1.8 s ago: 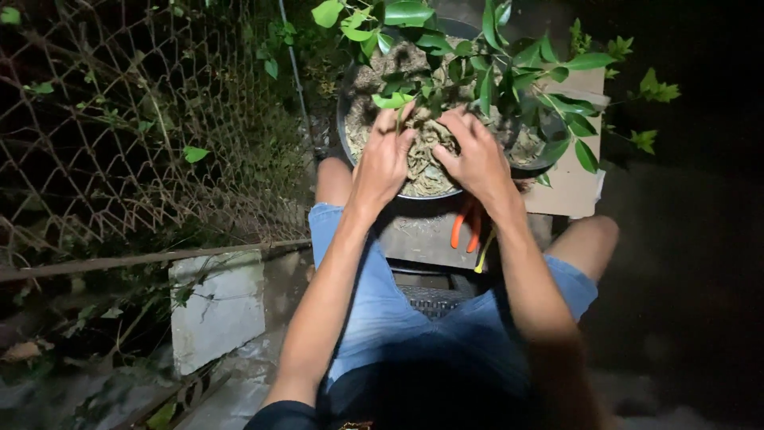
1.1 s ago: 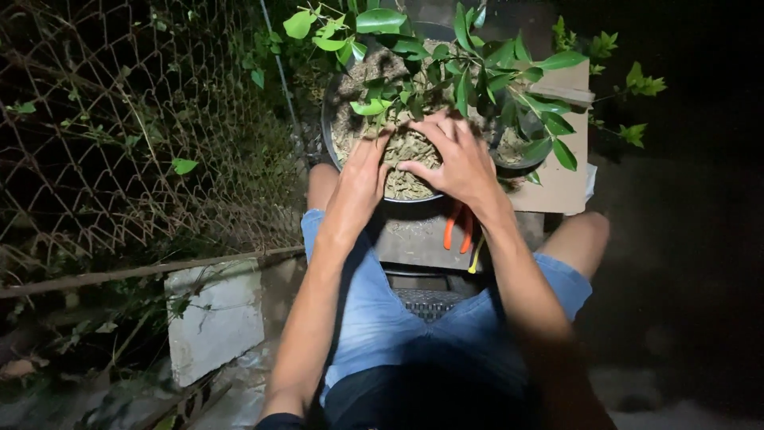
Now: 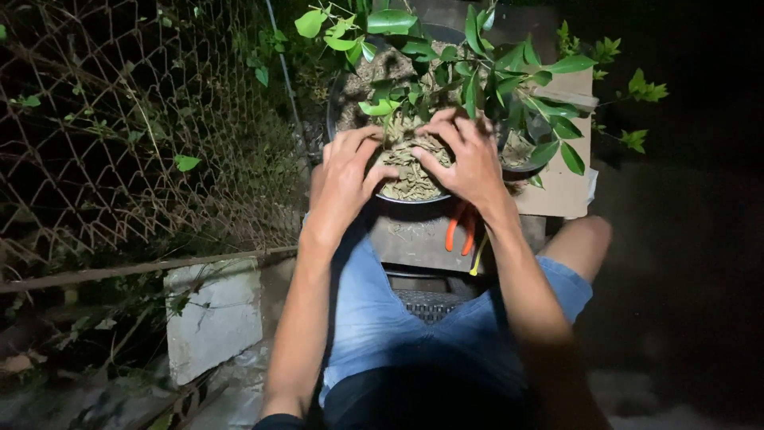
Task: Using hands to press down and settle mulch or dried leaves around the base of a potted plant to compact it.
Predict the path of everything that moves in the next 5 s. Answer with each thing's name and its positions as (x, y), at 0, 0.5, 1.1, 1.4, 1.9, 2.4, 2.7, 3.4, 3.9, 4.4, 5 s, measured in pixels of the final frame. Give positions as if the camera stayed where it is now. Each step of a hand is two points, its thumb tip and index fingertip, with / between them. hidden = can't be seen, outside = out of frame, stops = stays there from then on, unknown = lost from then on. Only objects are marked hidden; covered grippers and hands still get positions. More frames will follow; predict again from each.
pile of dried leaf mulch: (409, 164) (411, 165) (405, 165) (402, 164) (436, 151) (394, 166) (393, 166) (396, 167) (400, 167) (397, 166) (404, 167)
left hand: (401, 170)/(386, 147) (408, 156)/(400, 136) (381, 123)/(385, 127) (373, 125)/(384, 122) (354, 115)/(379, 121) (351, 113)/(377, 120) (366, 117)/(376, 114) (374, 115)/(391, 122) (385, 122)/(391, 125) (384, 120)/(388, 124) (387, 130)/(394, 129)
right hand: (414, 155)/(423, 130) (425, 148)/(428, 131) (418, 151)/(418, 137) (418, 190)/(414, 159) (376, 189)/(374, 174) (415, 166)/(410, 146) (403, 186)/(395, 155) (410, 159)/(411, 150) (417, 157)/(413, 131) (407, 155)/(415, 139) (422, 161)/(420, 135)

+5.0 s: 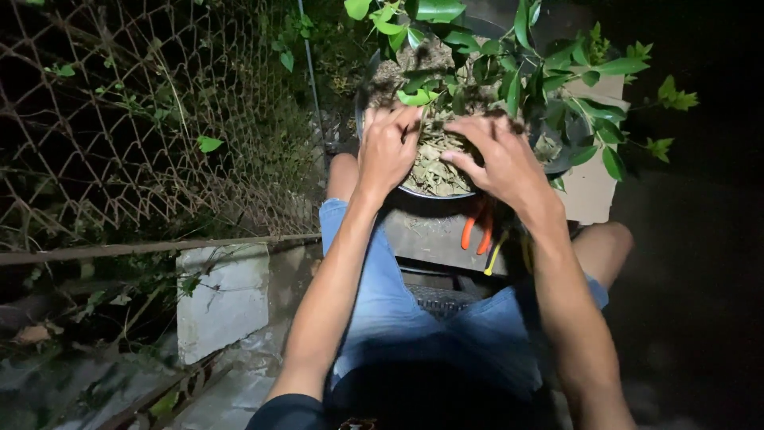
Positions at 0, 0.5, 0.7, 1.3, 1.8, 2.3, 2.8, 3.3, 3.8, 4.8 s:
pile of dried leaf mulch: (433, 161) (432, 164) (448, 156) (448, 156) (448, 156) (448, 156) (448, 156) (433, 161) (435, 157) (443, 159)
left hand: (417, 123)/(423, 122) (426, 126)/(429, 121) (418, 126)/(421, 124) (419, 118)/(417, 122) (421, 122)/(431, 117) (422, 126)/(428, 121) (423, 127)/(428, 120) (391, 149)/(437, 134) (423, 171)/(411, 135) (429, 137)/(434, 119)
right hand: (450, 156)/(448, 130) (439, 154)/(445, 129) (509, 136)/(513, 128) (500, 112)/(505, 102) (463, 95)/(469, 86) (460, 155)/(472, 123) (476, 158)/(480, 122) (447, 161)/(448, 120) (449, 150)/(448, 127) (471, 132)/(463, 119)

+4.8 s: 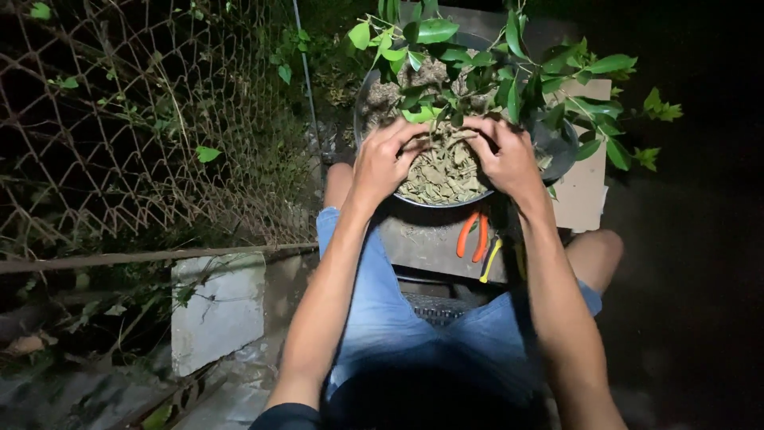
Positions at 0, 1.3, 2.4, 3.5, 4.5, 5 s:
pile of dried leaf mulch: (439, 167) (444, 170) (455, 163) (432, 167) (446, 168) (444, 170)
left hand: (426, 147)/(431, 129) (437, 159)/(435, 144) (429, 145)/(435, 130) (413, 174)/(414, 141) (444, 158)/(431, 150) (440, 160)/(426, 157)
right hand: (467, 141)/(458, 129) (455, 144)/(455, 133) (533, 147)/(542, 131) (435, 162)/(445, 141) (461, 144)/(458, 139) (453, 149)/(455, 139)

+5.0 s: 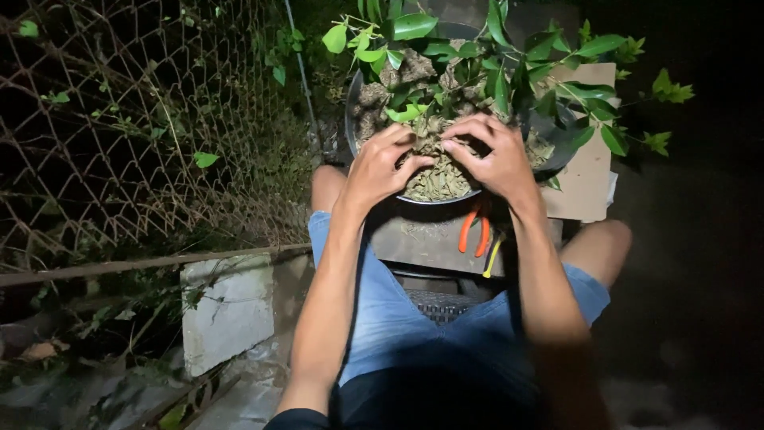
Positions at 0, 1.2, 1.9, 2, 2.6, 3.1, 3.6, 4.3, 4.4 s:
pile of dried leaf mulch: (437, 167) (440, 166) (452, 162) (452, 162) (452, 162) (438, 165) (427, 170) (435, 165) (434, 167)
slender dried leaf piece: hidden (452, 141) (513, 140) hidden hidden hidden hidden hidden hidden
left hand: (431, 158)/(418, 155) (433, 152)/(422, 147) (436, 156)/(421, 141) (437, 157)/(422, 137) (436, 154)/(422, 140) (410, 146)/(424, 127) (395, 165)/(416, 141) (421, 150)/(414, 123) (423, 153)/(414, 123)
right hand: (444, 146)/(446, 135) (465, 144)/(460, 138) (536, 152)/(540, 148) (557, 142)/(580, 170) (537, 149)/(538, 131) (460, 138)/(456, 123) (441, 141)/(443, 124) (432, 165)/(452, 120) (437, 157)/(449, 126)

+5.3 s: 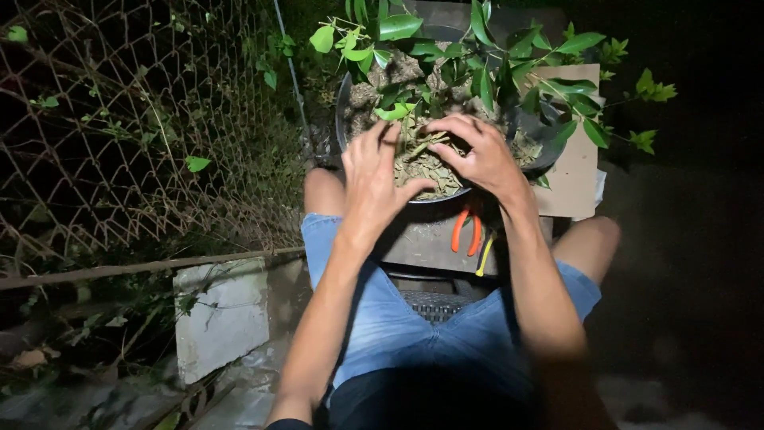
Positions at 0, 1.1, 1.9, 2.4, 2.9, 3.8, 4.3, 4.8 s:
left hand: (439, 186)/(400, 122) (411, 149)/(413, 139) (431, 157)/(417, 130) (433, 161)/(417, 142) (429, 159)/(422, 140) (433, 156)/(417, 145) (417, 141)/(410, 126) (367, 134)/(367, 108)
right hand: (432, 149)/(426, 129) (429, 145)/(433, 124) (435, 133)/(437, 123) (439, 130)/(437, 125) (465, 131)/(470, 122) (548, 139)/(557, 136) (485, 138)/(492, 126) (443, 122)/(450, 119)

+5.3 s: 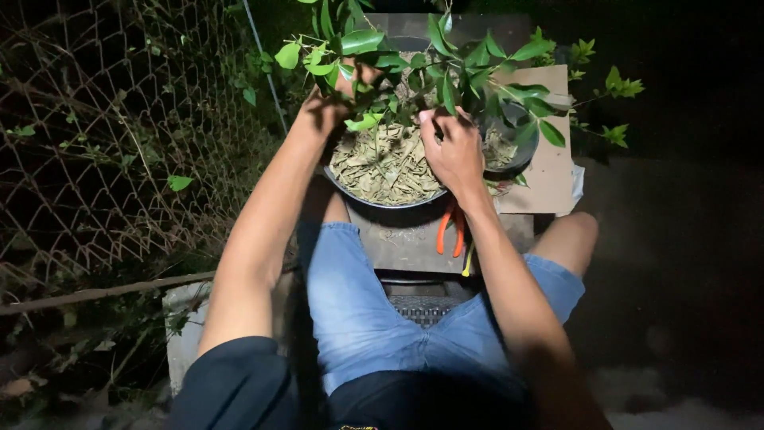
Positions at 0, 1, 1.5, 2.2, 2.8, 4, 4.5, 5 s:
left hand: (368, 69)/(373, 77) (361, 137)/(361, 126) (355, 146)/(367, 138) (342, 160)/(357, 138) (335, 160)/(343, 154) (357, 159)/(368, 140) (387, 175)/(380, 153) (395, 183)/(384, 153)
right hand: (423, 120)/(425, 143) (420, 121)/(420, 139) (421, 117)/(423, 137) (423, 119)/(416, 127) (425, 120)/(418, 128) (410, 154)/(412, 137) (400, 158)/(411, 133) (409, 136)/(417, 127)

